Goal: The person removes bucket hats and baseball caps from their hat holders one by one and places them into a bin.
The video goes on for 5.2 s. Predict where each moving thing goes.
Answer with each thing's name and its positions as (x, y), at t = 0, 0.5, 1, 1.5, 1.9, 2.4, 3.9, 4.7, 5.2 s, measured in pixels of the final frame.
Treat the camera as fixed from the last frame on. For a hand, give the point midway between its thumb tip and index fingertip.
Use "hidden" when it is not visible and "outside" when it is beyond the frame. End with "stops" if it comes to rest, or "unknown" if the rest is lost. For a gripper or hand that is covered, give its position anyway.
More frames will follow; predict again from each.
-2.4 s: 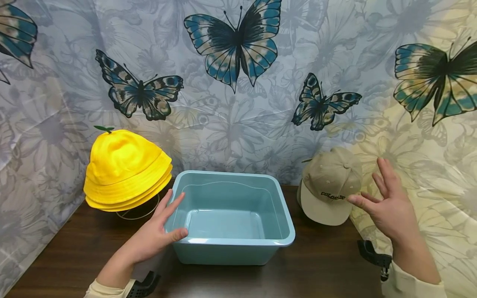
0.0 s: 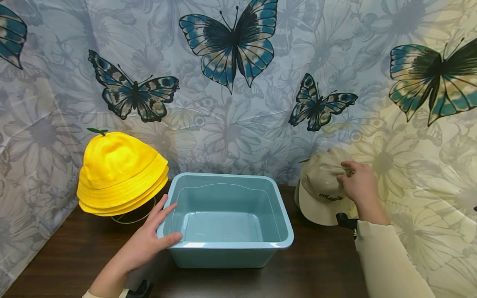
beige baseball cap with lettering: (326, 185) (326, 184) (331, 182) (357, 170) (358, 162) (320, 152) (227, 204) (221, 222) (215, 225)
right hand: (348, 170) (353, 170) (362, 161) (389, 148) (390, 134) (353, 120) (236, 173) (223, 204) (220, 206)

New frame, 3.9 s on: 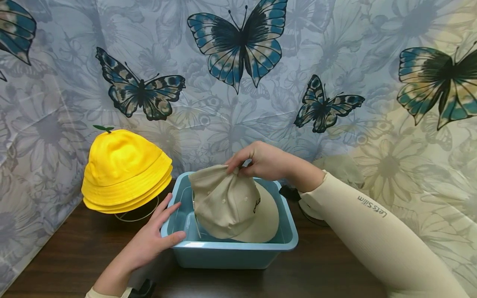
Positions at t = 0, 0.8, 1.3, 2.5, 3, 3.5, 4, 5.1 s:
beige baseball cap with lettering: (233, 204) (225, 222) (218, 225) stops
khaki baseball cap with small logo: (334, 172) (334, 172) (334, 172) (334, 172) (334, 172) (334, 172) (334, 172) (331, 189)
right hand: (241, 174) (227, 204) (224, 206) (315, 196) (370, 218) (367, 204) (363, 189) (351, 179)

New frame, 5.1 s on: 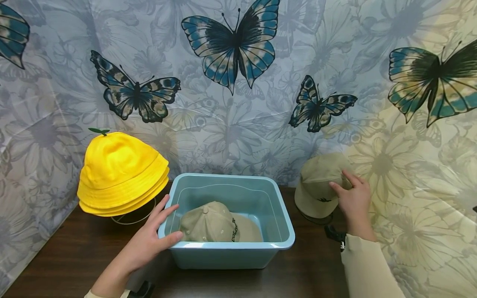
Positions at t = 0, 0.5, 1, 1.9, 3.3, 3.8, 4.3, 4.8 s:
khaki baseball cap with small logo: (322, 185) (321, 184) (321, 185) (322, 184) (329, 177) (335, 173) (343, 166) (347, 157)
right hand: (346, 177) (346, 177) (348, 178) (349, 180) (363, 171) (373, 166) (384, 161) (393, 152)

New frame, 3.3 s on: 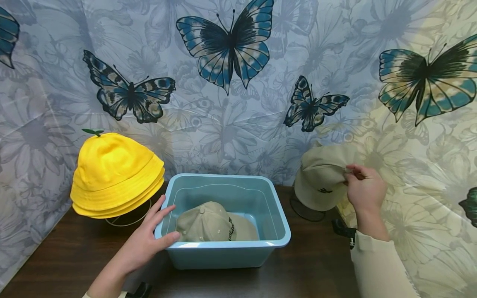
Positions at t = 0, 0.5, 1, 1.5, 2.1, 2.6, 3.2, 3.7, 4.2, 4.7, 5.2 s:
khaki baseball cap with small logo: (323, 175) (329, 171) (336, 164) (340, 155) (315, 158) (270, 171) (239, 192) (218, 207) (211, 217) (213, 221) (213, 221)
right hand: (355, 169) (365, 164) (375, 159) (383, 150) (366, 151) (319, 159) (273, 173) (240, 192) (222, 200) (219, 204) (231, 198)

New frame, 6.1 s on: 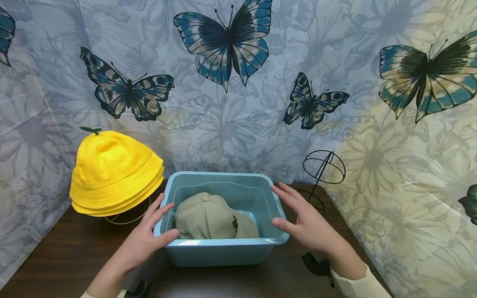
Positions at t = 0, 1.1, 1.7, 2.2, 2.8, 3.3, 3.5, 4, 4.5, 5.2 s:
right hand: (278, 203) (284, 216) (275, 207) (271, 212) unknown

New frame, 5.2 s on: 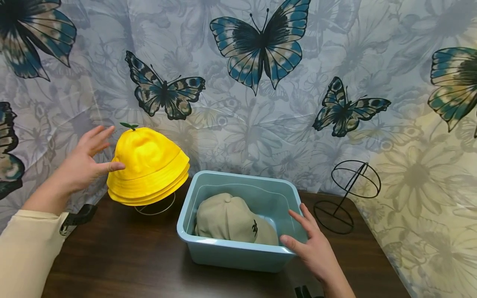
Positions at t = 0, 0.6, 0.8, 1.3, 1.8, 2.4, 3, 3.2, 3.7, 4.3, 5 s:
yellow bucket hat with sprout: (147, 161) (147, 161) (147, 161) (147, 161) (148, 161) (143, 156) (134, 148) (131, 143) (133, 127) (145, 124) (190, 128)
left hand: (125, 146) (134, 139) (137, 140) (141, 144) (138, 145) (132, 136) (121, 125) (116, 120) (110, 102) (122, 96) (165, 98)

